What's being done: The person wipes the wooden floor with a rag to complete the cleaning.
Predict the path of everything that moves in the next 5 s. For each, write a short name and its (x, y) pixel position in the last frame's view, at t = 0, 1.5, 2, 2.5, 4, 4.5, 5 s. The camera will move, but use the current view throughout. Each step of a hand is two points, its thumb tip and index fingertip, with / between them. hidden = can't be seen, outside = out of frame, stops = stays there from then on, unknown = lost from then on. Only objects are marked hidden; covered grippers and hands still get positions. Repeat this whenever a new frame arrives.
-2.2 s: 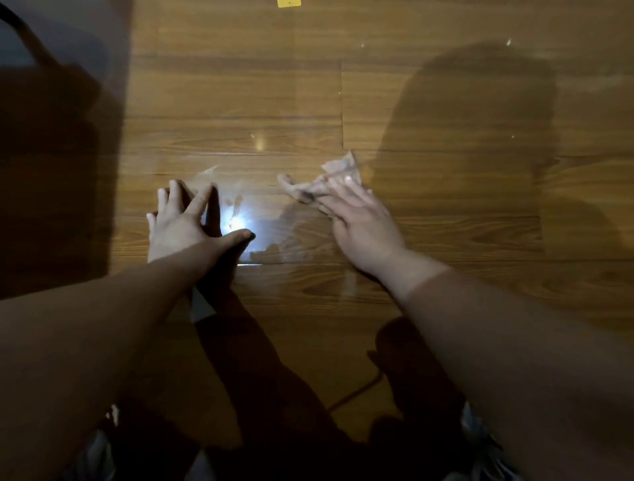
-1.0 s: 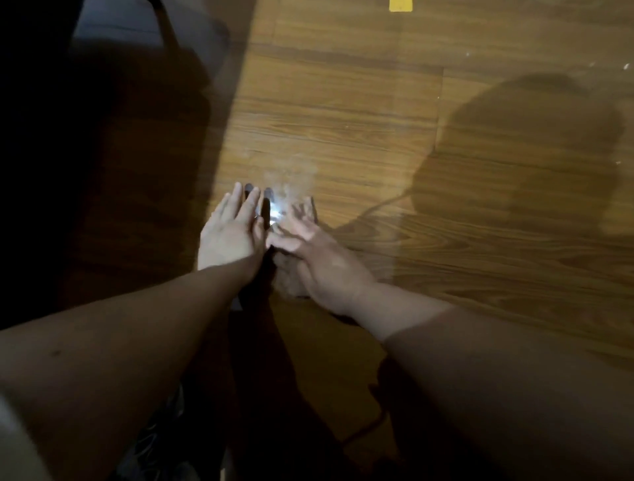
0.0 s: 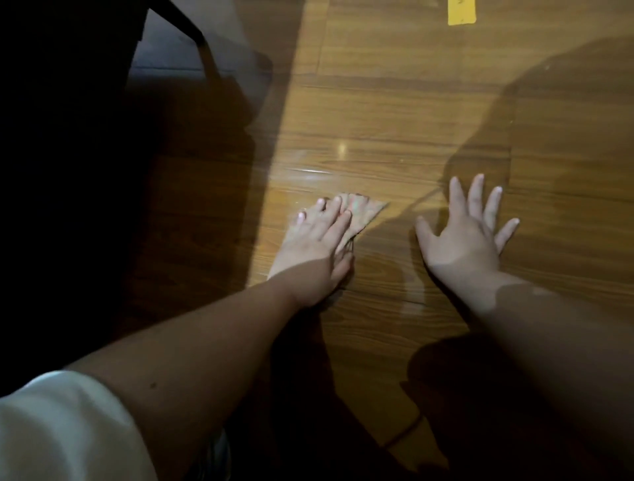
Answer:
pink patterned rag: (352, 213) (254, 158) (354, 225) (418, 292) (585, 179) outside (622, 358)
left hand: (348, 254)/(346, 211) (262, 186)/(255, 153) (340, 254)/(357, 223) (399, 324)/(416, 287) (372, 177)/(381, 141) (337, 238)/(348, 196) (333, 343)/(340, 295)
right hand: (419, 219)/(456, 180) (416, 168)/(432, 132) (457, 220)/(455, 178) (445, 211)/(456, 171) (532, 172)/(557, 153) (594, 231)/(620, 209) (575, 354)/(631, 327)

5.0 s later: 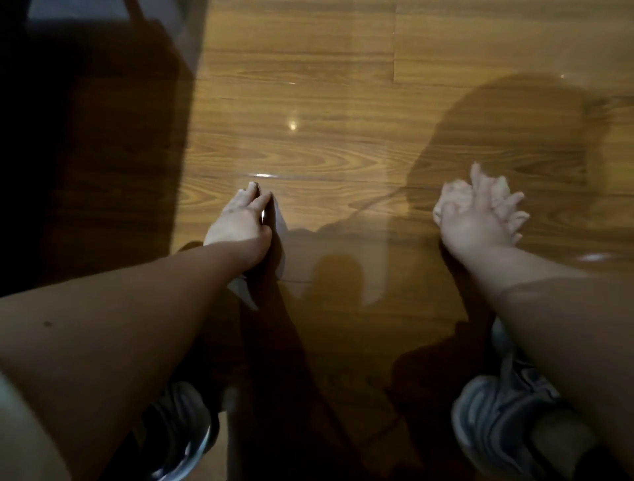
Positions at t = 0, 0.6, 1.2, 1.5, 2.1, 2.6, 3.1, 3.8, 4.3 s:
pink patterned rag: (475, 198) (343, 382) outside outside outside outside hidden outside hidden
left hand: (261, 219)/(265, 183) (294, 391)/(300, 343) outside outside outside outside unknown
right hand: (445, 202)/(481, 177) (349, 401)/(340, 353) outside outside outside outside unknown

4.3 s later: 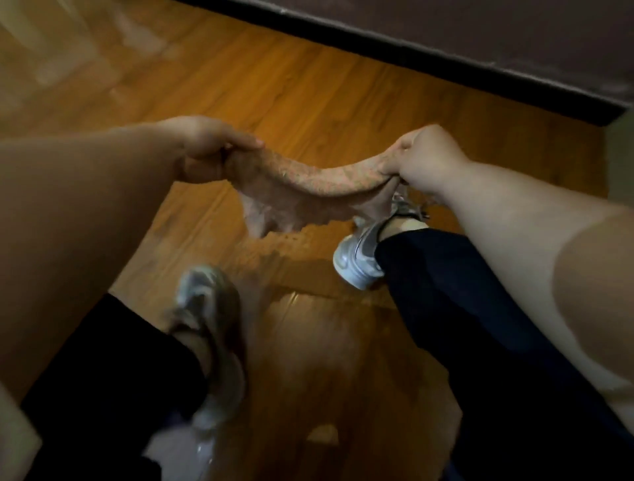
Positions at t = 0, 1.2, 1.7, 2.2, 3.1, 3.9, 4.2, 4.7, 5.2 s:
pink patterned rag: (312, 193) outside outside outside outside outside outside outside outside
left hand: (264, 146)/(269, 153) outside outside unknown
right hand: (378, 166)/(378, 165) outside outside outside outside outside outside outside outside

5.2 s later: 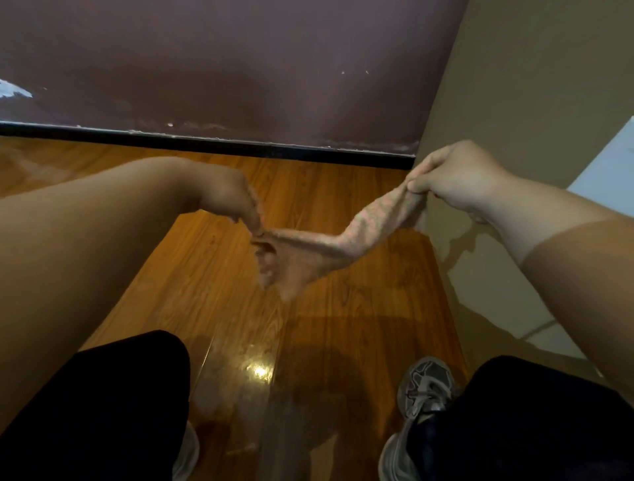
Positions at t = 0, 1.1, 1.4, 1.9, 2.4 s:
pink patterned rag: (339, 243) (343, 208) (338, 214) (312, 193) (298, 279)
left hand: (264, 236)/(257, 235) (333, 173)/(346, 166) (331, 168)/(332, 157) (282, 184)/(289, 180) (284, 256)/(274, 247)
right hand: (408, 188)/(407, 185) (349, 170)/(344, 163) (340, 185)/(339, 168) (342, 160)/(326, 141) (317, 261)/(316, 264)

